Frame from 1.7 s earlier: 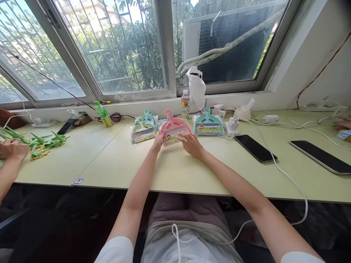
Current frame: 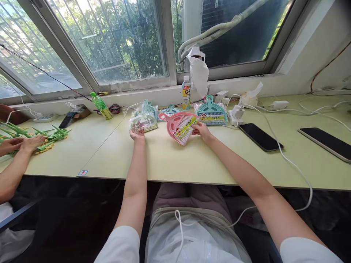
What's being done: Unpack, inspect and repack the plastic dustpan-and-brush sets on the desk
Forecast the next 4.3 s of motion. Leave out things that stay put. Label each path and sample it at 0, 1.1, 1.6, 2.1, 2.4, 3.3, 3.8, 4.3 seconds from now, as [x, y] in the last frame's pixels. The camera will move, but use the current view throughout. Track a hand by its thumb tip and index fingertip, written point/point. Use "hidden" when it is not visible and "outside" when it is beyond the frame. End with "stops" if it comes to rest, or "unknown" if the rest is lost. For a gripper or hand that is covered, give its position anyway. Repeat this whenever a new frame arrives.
colorful paper label card: [186, 128] [188, 128] [188, 125] [204, 127] [209, 136] [209, 136] [205, 134] [212, 135]
left hand: [134, 126]/[137, 121] [140, 121]/[140, 120] [173, 121]/[174, 122] [167, 118]/[171, 121] [164, 119]/[168, 121] [170, 121]/[173, 124] [172, 123]/[175, 126] [172, 123]/[175, 126]
right hand: [190, 125]/[191, 124] [191, 125]/[193, 124] [191, 123]/[193, 123] [200, 118]/[202, 116] [203, 130]/[204, 127] [204, 128]/[200, 124] [202, 126]/[199, 120] [218, 120]/[216, 116]

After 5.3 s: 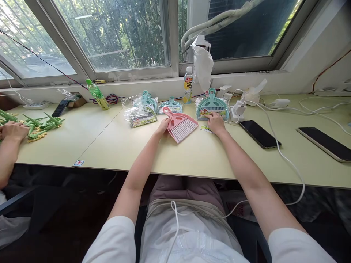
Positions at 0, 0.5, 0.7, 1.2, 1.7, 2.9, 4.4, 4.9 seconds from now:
pink plastic dustpan: [180, 126] [181, 126] [181, 126] [181, 126] [181, 126] [185, 134] [189, 139] [187, 137]
pink hand brush with white bristles: [179, 125] [179, 125] [180, 125] [179, 125] [179, 125] [185, 131] [189, 134] [188, 131]
colorful paper label card: [207, 129] [206, 128] [205, 128] [204, 127] [203, 128] [222, 133] stops
left hand: [172, 117]/[175, 120] [173, 117]/[176, 120] [172, 118]/[176, 120] [172, 119]/[176, 120] [172, 119]/[175, 120] [180, 119]/[183, 124] [184, 120]/[186, 127] [181, 118]/[184, 124]
right hand: [209, 120]/[204, 116] [205, 123]/[202, 116] [205, 122]/[201, 116] [200, 123]/[199, 115] [202, 123]/[199, 115] [181, 125]/[183, 122] [184, 126]/[188, 131] [185, 121]/[189, 125]

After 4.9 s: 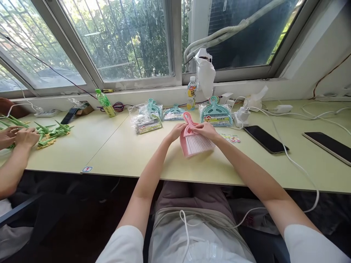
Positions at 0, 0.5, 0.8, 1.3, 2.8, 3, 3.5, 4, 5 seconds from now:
pink plastic dustpan: [193, 142] [184, 138] [182, 139] [183, 140] [205, 145] [205, 145] [205, 144] [204, 144] [207, 144]
pink hand brush with white bristles: [195, 137] [219, 131] [216, 145] [216, 146] [204, 143] stops
left hand: [187, 124]/[189, 130] [176, 128]/[173, 134] [177, 129]/[173, 134] [176, 127]/[169, 133] [187, 133]/[192, 131] [187, 132]/[193, 130] [187, 131]/[193, 128] [186, 133]/[193, 129] [187, 134]/[191, 132]
right hand: [191, 127]/[195, 131] [210, 128]/[216, 133] [212, 137]/[216, 137] [207, 141]/[212, 138] [196, 137]/[198, 136] [197, 137]/[199, 135] [196, 135]/[199, 133] [195, 137]/[198, 136] [198, 138]/[200, 136]

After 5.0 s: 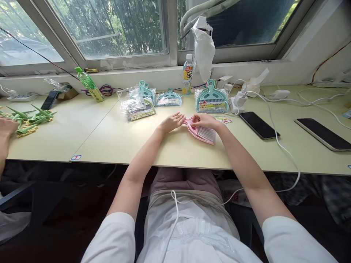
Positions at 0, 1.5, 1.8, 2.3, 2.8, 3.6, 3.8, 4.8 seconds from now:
pink plastic dustpan: [201, 131] [202, 129] [203, 129] [202, 129] [201, 130] [194, 121] [192, 122] [176, 115]
pink hand brush with white bristles: [200, 129] [202, 128] [202, 128] [201, 128] [201, 128] [193, 119] [192, 119] [175, 113]
colorful paper label card: [222, 120] [222, 120] [222, 120] [222, 120] [222, 120] [222, 120] [222, 120] [209, 128]
left hand: [181, 121]/[185, 119] [178, 120]/[184, 115] [178, 119]/[185, 114] [178, 119]/[181, 118] [184, 123]/[190, 120] [182, 111]/[176, 96] [188, 111]/[187, 103] [170, 109]/[170, 107]
right hand: [192, 125]/[194, 124] [194, 126]/[195, 125] [194, 126]/[194, 124] [193, 126]/[194, 126] [192, 126]/[193, 126] [189, 116]/[191, 116] [188, 112]/[190, 111] [198, 127]/[198, 123]

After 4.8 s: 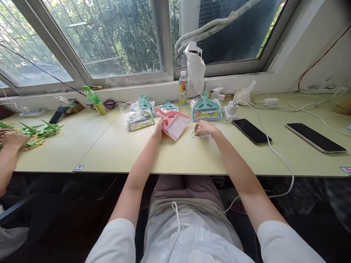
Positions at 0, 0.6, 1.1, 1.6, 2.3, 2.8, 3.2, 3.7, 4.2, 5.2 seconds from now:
pink plastic dustpan: [174, 124] [176, 125] [177, 125] [177, 126] [177, 126] [179, 126] [180, 126] [181, 125] [181, 125] [177, 116]
pink hand brush with white bristles: [173, 123] [175, 123] [176, 124] [176, 125] [176, 125] [177, 123] [178, 123] [178, 122] [179, 122] [175, 114]
colorful paper label card: [202, 135] [206, 140] [205, 140] [205, 140] [202, 144] [187, 129] [185, 129] [186, 130] [188, 130] [184, 119]
left hand: [168, 119]/[168, 117] [170, 120]/[170, 117] [171, 120]/[171, 118] [172, 120]/[172, 118] [172, 121]/[171, 118] [175, 122]/[174, 118] [178, 128]/[177, 118] [179, 130]/[177, 117] [181, 131]/[181, 117] [176, 124]/[171, 111]
right hand: [196, 135]/[196, 131] [195, 137]/[194, 133] [195, 136]/[194, 133] [195, 134]/[195, 132] [195, 134]/[195, 133] [193, 120]/[195, 121] [192, 120]/[193, 121] [194, 119]/[193, 120] [196, 117]/[194, 118] [190, 112]/[187, 115]

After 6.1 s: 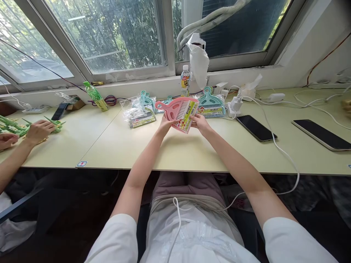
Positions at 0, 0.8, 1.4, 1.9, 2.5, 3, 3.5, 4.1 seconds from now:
clear plastic bag: [136, 114] [136, 114] [136, 114] [136, 114] [137, 115] [138, 115] [142, 111] [144, 114]
left hand: [180, 121]/[174, 109] [179, 121]/[174, 108] [179, 121]/[174, 107] [176, 119]/[174, 108] [153, 117]/[150, 113] [156, 121]/[152, 111] [159, 119]/[158, 113] [155, 123]/[159, 119]

